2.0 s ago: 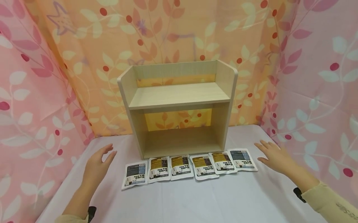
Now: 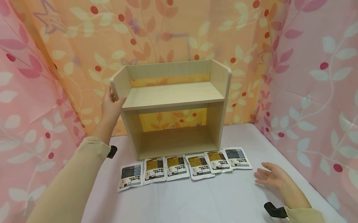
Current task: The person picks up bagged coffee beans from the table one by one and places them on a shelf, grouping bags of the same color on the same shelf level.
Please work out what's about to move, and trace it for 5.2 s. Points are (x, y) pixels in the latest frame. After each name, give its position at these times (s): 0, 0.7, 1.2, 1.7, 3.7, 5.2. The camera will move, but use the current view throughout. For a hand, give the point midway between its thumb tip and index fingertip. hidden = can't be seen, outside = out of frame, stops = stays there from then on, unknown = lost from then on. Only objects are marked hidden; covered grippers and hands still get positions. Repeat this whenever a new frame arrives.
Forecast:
blue and white coffee bag: (237, 158) (237, 158) hidden hidden hidden (233, 136)

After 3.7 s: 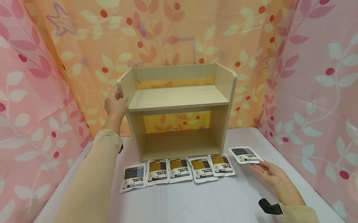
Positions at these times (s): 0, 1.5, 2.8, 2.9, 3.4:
blue and white coffee bag: hidden (237, 139) (234, 127) (234, 126) (232, 119)

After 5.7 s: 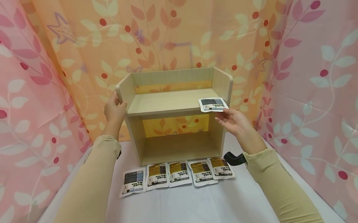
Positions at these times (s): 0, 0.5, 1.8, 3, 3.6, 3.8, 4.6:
blue and white coffee bag: (213, 105) (212, 102) (209, 98) stops
left hand: (119, 94) (119, 95) (118, 94) (120, 96) (120, 98) (120, 98) (122, 104)
right hand: (222, 107) (220, 105) (215, 102) (234, 118) (239, 130) (240, 133) (242, 131)

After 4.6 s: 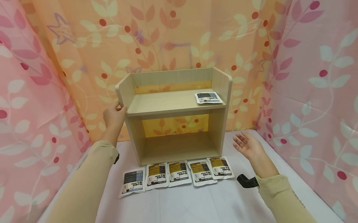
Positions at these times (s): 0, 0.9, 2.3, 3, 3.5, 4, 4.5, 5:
left hand: (122, 103) (125, 134) (121, 176) (117, 184) (117, 188) (121, 191) (120, 189) (121, 187)
right hand: (242, 131) (240, 100) (226, 83) (228, 87) stops

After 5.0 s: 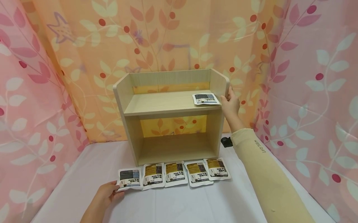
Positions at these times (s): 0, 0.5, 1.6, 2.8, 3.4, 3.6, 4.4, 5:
blue and white coffee bag: (130, 178) (130, 177) (134, 168) (136, 159) (138, 155) (138, 153) (140, 144) (142, 134)
left hand: (117, 186) (117, 184) (119, 174) (121, 166) (122, 162) (122, 160) (123, 149) (124, 139)

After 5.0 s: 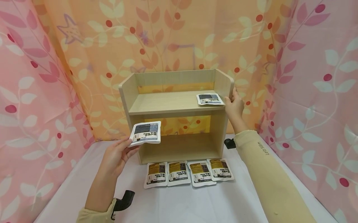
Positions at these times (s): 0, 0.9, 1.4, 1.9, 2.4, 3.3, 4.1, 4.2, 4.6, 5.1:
blue and white coffee bag: (146, 133) (150, 121) (151, 114) (151, 111) (152, 107) (156, 102) stops
left hand: (129, 138) (134, 125) (138, 117) (140, 113) (144, 109) (148, 107) (142, 108) (140, 109) (134, 116) (132, 123)

